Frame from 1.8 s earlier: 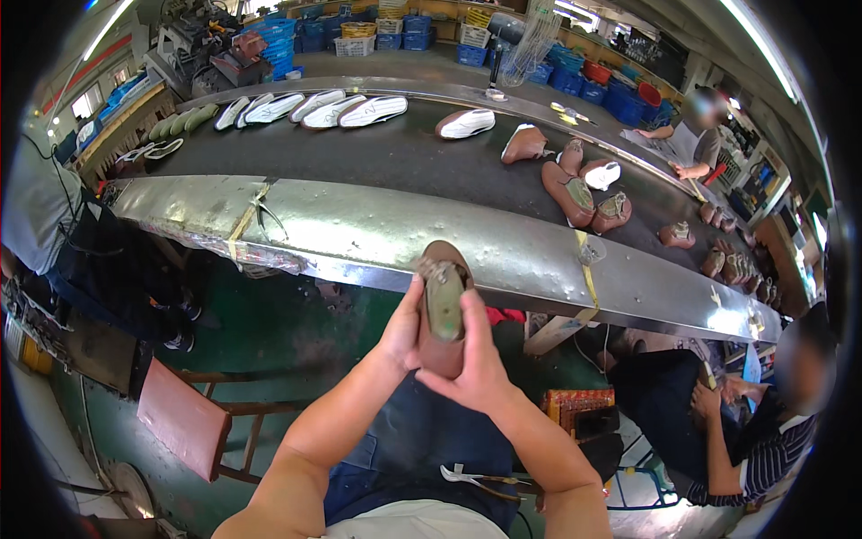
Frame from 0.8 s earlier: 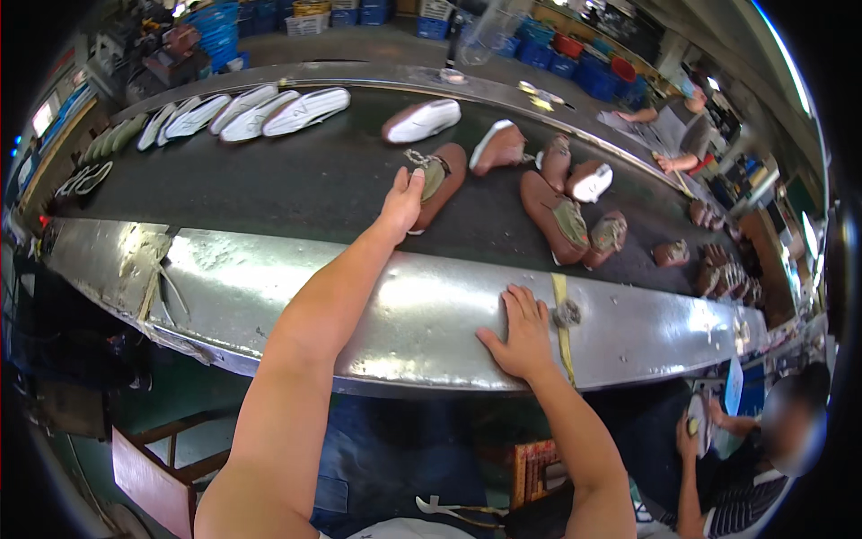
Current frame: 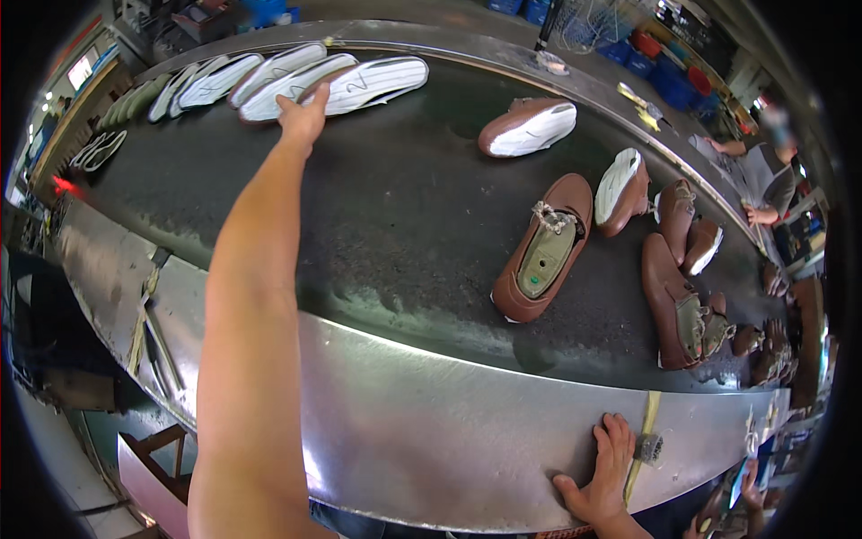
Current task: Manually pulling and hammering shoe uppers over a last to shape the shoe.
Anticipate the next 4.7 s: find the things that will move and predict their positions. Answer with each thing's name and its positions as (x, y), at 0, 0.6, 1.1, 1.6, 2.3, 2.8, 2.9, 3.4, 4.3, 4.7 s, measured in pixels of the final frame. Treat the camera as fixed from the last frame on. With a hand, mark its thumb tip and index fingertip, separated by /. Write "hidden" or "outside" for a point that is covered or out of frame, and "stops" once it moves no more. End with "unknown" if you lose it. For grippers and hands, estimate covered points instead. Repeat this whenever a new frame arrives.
brown loafer on a green last: (364, 85) (366, 112) (289, 506) outside outside outside outside outside stops
metal lasting pliers: outside outside outside outside outside outside outside (423, 537) (421, 525) (410, 529)
left hand: (332, 86)/(291, 101) (372, 126)/(359, 142) (286, 529)/(310, 492) outside outside outside outside outside outside outside
right hand: (560, 479)/(599, 431) (547, 471)/(588, 426) (547, 446)/(586, 411) outside outside outside outside outside outside outside

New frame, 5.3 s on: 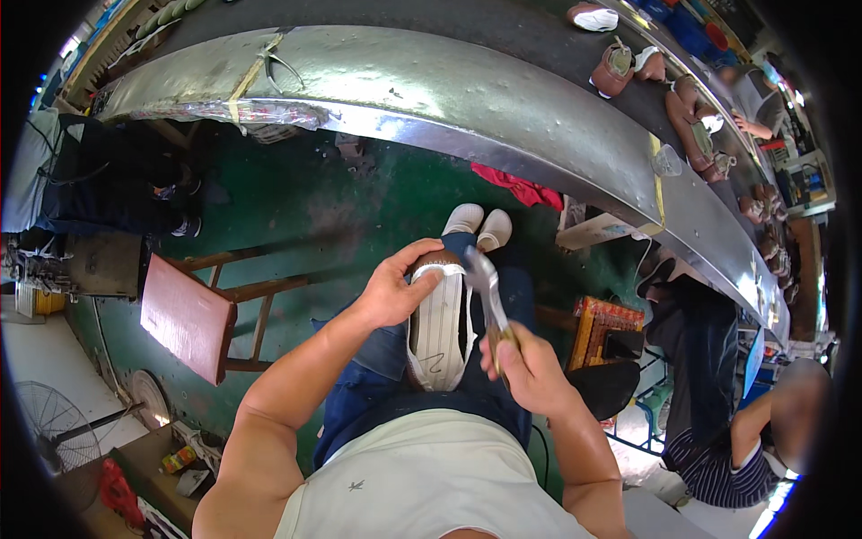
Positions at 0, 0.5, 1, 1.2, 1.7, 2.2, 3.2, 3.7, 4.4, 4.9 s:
brown loafer on a green last: (439, 323) (433, 318) (454, 319) (449, 318) (445, 317) (440, 317) (494, 341) stops
metal lasting pliers: (493, 305) (467, 301) hidden hidden hidden hidden (513, 364) (500, 356) (503, 361) (529, 333)
left hand: (435, 275)/(440, 245) (427, 286)/(429, 246) (416, 279)/(425, 269) (420, 274)/(421, 275) (413, 246)/(421, 250) (385, 228)/(389, 230) (485, 365)/(482, 322) (475, 372)/(478, 317) (467, 308)/(477, 314) (480, 319)/(478, 308)
right hand: (490, 346)/(487, 346) (472, 336)/(478, 330) (472, 324)/(470, 320) (472, 329)/(466, 318) (467, 333)/(465, 314) (467, 334)/(470, 314) (526, 391)/(531, 372) (512, 384)/(515, 377) (510, 389)/(517, 377) (535, 365)/(547, 342)

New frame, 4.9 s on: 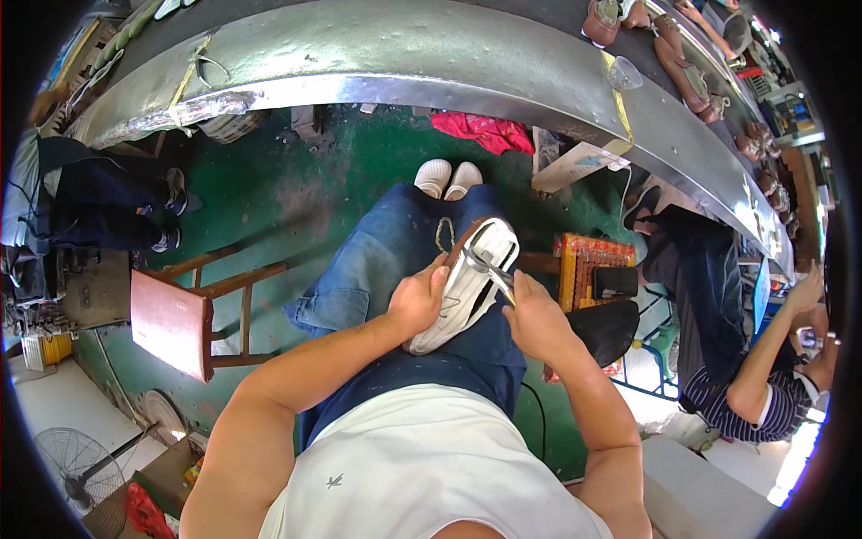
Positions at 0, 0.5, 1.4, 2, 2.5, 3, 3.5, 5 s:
brown loafer on a green last: (462, 284) (464, 285) (468, 289) (473, 277) (467, 287) (465, 283) (479, 288) (428, 274)
metal lasting pliers: (494, 276) (509, 290) (480, 306) (502, 316) (530, 331) (497, 312) (515, 302) (490, 256)
left hand: (439, 268)/(440, 258) (457, 293)/(470, 259) (435, 311)/(428, 278) (429, 331)/(433, 261) (509, 251)/(499, 193) (457, 264)/(449, 254) (480, 278)/(466, 273) (443, 242)/(434, 233)
right hand: (507, 310)/(516, 284) (515, 322)/(516, 323) (486, 325)/(490, 321) (501, 339)/(494, 334) (520, 351)/(510, 348) (498, 348)/(493, 333) (521, 329)/(522, 333) (494, 271)/(488, 288)

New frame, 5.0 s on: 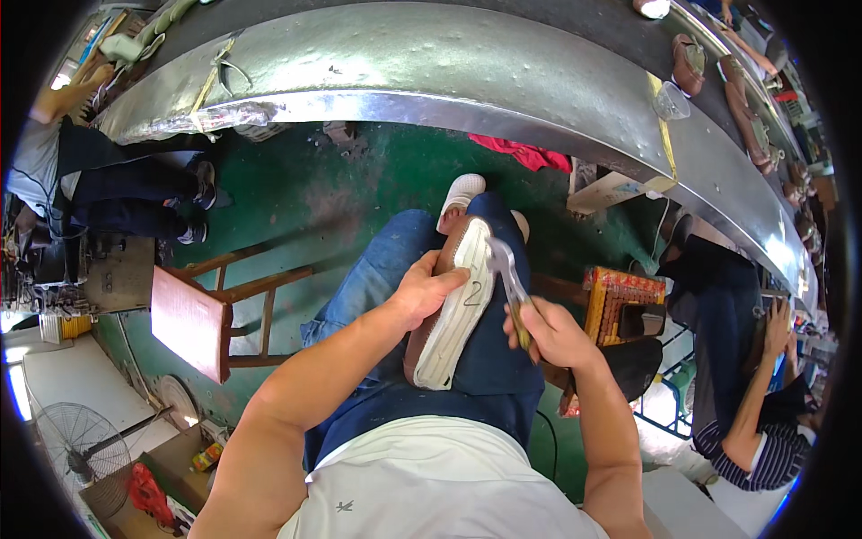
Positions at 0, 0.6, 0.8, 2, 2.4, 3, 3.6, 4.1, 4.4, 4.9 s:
brown loafer on a green last: (450, 303) (455, 306) (457, 307) (464, 308) (479, 315) (478, 314) (474, 319) (432, 299) (426, 296) (424, 257)
metal lasting pliers: (515, 291) (493, 339) (484, 336) (475, 374) (477, 387) (466, 398) (508, 361) (481, 389) (480, 390) (497, 387)
left hand: (468, 272)/(460, 259) (474, 276)/(467, 267) (478, 281)/(469, 268) (476, 318)/(460, 269) (465, 349)/(446, 287) (456, 355)/(439, 296) (452, 357)/(447, 305) (389, 274)/(451, 285) (383, 267)/(436, 275) (347, 261)/(449, 271)
right hand: (518, 309)/(510, 324) (510, 367)/(511, 347) (505, 361)/(514, 325) (494, 397)/(504, 389) (504, 417)/(508, 409) (505, 424)/(507, 417) (501, 391)/(502, 394) (499, 410)/(517, 383) (493, 400)/(508, 377) (467, 403)/(484, 355)

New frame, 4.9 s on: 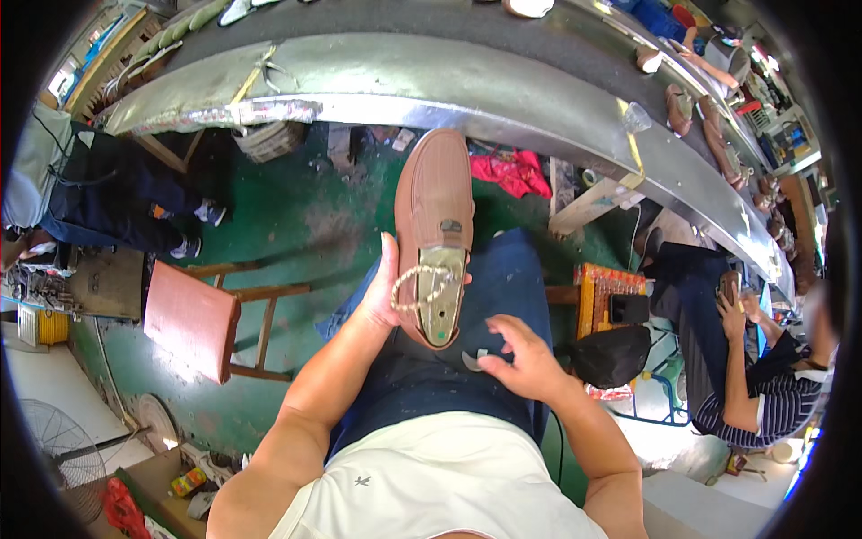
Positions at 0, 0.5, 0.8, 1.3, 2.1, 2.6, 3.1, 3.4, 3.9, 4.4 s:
brown loafer on a green last: (434, 239) (531, 158) (590, 63) (602, 65) stops
metal lasting pliers: (482, 360) (482, 360) (482, 360) (482, 360) (501, 359) (527, 377) (548, 343) (534, 313) (531, 94) (509, 59)
left hand: (373, 233)/(456, 246) (444, 104)/(433, 96) (433, 90)/(425, 82) (435, 90)/(426, 86) (369, 299)/(361, 312) (375, 335)/(354, 347) (355, 307)/(344, 316) (336, 298)/(327, 306) (364, 94)/(358, 95) (342, 8)/(329, 15)
right hand: (480, 364)/(490, 320) (552, 193)/(532, 184) (598, 61)/(591, 72) (559, 114)/(574, 102) (519, 382)/(532, 352) (538, 405)/(542, 385) (549, 378)/(545, 367) (543, 336)/(548, 314) (548, 125)/(554, 101) (526, 88)/(532, 69)

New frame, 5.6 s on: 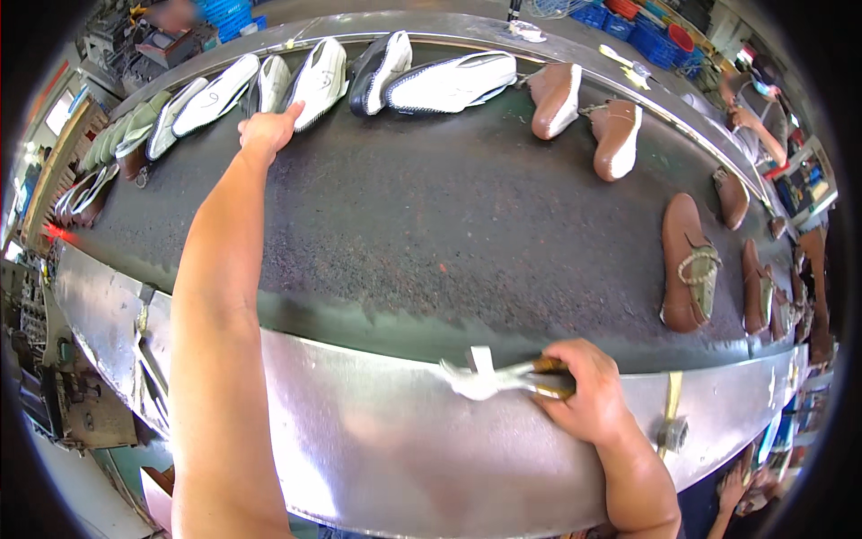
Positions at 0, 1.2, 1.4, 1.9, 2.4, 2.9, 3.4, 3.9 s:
metal lasting pliers: (506, 379) outside outside outside outside outside outside outside
black shoe with white insole: (317, 82) (276, 404) (264, 391) outside outside outside outside outside
black shoe with white insole: (268, 89) (195, 361) (196, 327) (197, 459) stops
left hand: (302, 107)/(265, 126) (313, 379)/(266, 332) (312, 345)/(292, 304) outside outside outside outside outside
right hand: (532, 388)/(549, 356) outside outside outside outside outside outside outside

